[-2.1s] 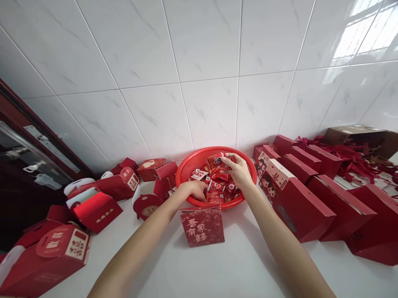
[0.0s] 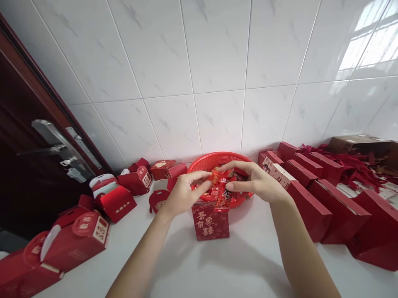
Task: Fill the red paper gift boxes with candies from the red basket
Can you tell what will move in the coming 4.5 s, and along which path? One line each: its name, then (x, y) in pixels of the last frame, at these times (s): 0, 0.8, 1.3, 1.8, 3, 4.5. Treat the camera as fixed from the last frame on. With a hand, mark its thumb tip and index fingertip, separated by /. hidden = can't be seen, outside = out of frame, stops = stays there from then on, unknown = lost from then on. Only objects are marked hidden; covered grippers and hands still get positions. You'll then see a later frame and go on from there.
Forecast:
red floral-patterned gift box: (210, 221) (212, 220) (216, 223) (217, 223) (216, 224) (212, 230)
handful of red wrapped candies: (221, 184) (240, 191) (236, 191) (238, 181) (228, 192) hidden
left hand: (213, 180)/(216, 177) (203, 209)/(209, 211) (211, 212)/(215, 197) (211, 217)/(214, 198) (211, 216)/(216, 198) (212, 217)/(219, 199)
right hand: (228, 184)/(221, 173) (230, 188)/(231, 190) (231, 194)/(228, 199) (226, 184)/(227, 181) (217, 196)/(216, 196) (214, 199)/(224, 201)

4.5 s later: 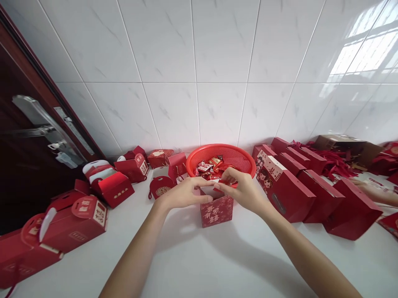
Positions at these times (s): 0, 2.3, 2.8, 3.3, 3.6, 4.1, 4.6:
red floral-patterned gift box: (216, 208) hidden outside outside outside hidden hidden
large plain red box: (353, 210) (353, 210) (351, 197) (349, 185) (357, 190) stops
left hand: (214, 199)/(219, 184) (211, 184)/(211, 182) (212, 186)/(213, 185) (215, 189)/(216, 190) (214, 190)/(217, 191) (203, 196)/(206, 197) (155, 177)/(152, 175)

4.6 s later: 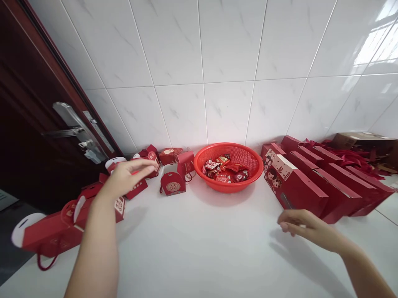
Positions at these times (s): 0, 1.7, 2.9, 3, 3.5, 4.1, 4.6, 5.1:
red gift box with rope handles: (49, 233) hidden (223, 222) (222, 223) (221, 222) (222, 214) stops
right hand: (282, 223)/(288, 233) (237, 223)/(238, 230) (225, 223)/(230, 215) (231, 223)/(236, 210) (237, 216)/(243, 207) (246, 175)/(247, 182) (234, 152)/(236, 158) (236, 153)/(237, 158)

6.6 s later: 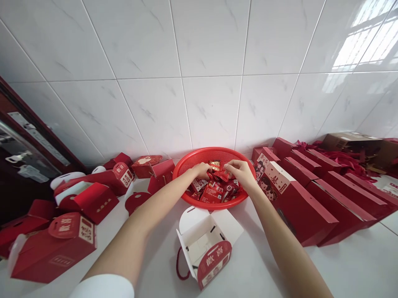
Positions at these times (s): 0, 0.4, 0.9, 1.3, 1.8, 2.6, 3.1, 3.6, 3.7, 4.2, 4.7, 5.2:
handful of red and white wrapped candies: hidden hidden hidden (222, 168) (232, 163) stops
left hand: (208, 181)/(212, 177) (208, 176)/(211, 174) (211, 183)/(212, 181) (218, 171)/(214, 171) (232, 159)/(232, 157) (212, 172)/(215, 169) (203, 204)/(202, 199) (207, 190)/(210, 191) (209, 184)/(215, 184) (209, 177)/(215, 176) (231, 199)/(239, 188) (221, 182)/(227, 178)
right hand: (224, 165)/(226, 170) (224, 165)/(226, 170) (223, 167)/(224, 168) (224, 166)/(225, 166) (227, 164)/(228, 161) (230, 162)/(231, 160) (228, 163)/(232, 162) (227, 163)/(232, 162) (227, 163)/(231, 162) (229, 159)/(231, 161) (231, 158)/(233, 159) (231, 158)/(234, 159)

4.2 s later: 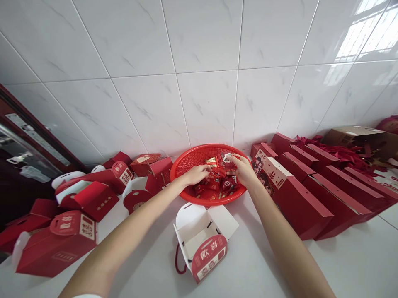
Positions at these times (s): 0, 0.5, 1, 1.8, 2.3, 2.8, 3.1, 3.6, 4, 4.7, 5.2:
red gift box with rope handles: (203, 242) (203, 242) (203, 242) (203, 242) (203, 242) (203, 242) (203, 242) (203, 242) (203, 242) (203, 242) (204, 253)
handful of red and white wrapped candies: (230, 160) (230, 159) (231, 159) (230, 159) (231, 159) (227, 158) (236, 157) (235, 158) (235, 158) (232, 171) (186, 241)
left hand: (206, 174)/(212, 173) (228, 195)/(237, 184) (218, 179)/(225, 175) (223, 191)/(225, 187) (222, 165)/(220, 163) (224, 163)/(225, 152) (225, 176)/(230, 174) (234, 184)/(236, 181) (232, 191)/(234, 183) (206, 195)/(205, 190) (186, 248)/(193, 222)
right hand: (225, 155)/(227, 157) (226, 155)/(229, 156) (227, 154)/(230, 155) (231, 149)/(232, 153) (229, 154)/(232, 156) (228, 156)/(231, 155) (235, 153)/(240, 155) (234, 154)/(239, 156) (233, 154)/(238, 155) (226, 160)/(232, 160) (197, 219)/(204, 219)

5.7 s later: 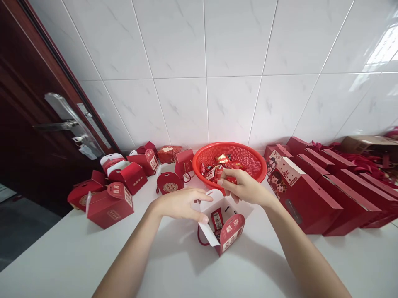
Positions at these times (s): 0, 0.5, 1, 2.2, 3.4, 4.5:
red gift box with rope handles: (222, 225) (221, 225) (213, 232) (216, 237) (216, 222) (217, 224)
left hand: (209, 223)/(214, 201) (206, 225)/(211, 204) (195, 238)/(196, 216) (215, 242)/(210, 228) (213, 221)/(219, 202) (215, 221)/(222, 201)
right hand: (218, 182)/(227, 189) (229, 180)/(226, 184) (227, 239)/(239, 234) (231, 240)/(233, 237) (231, 214)/(230, 209) (235, 206)/(237, 205)

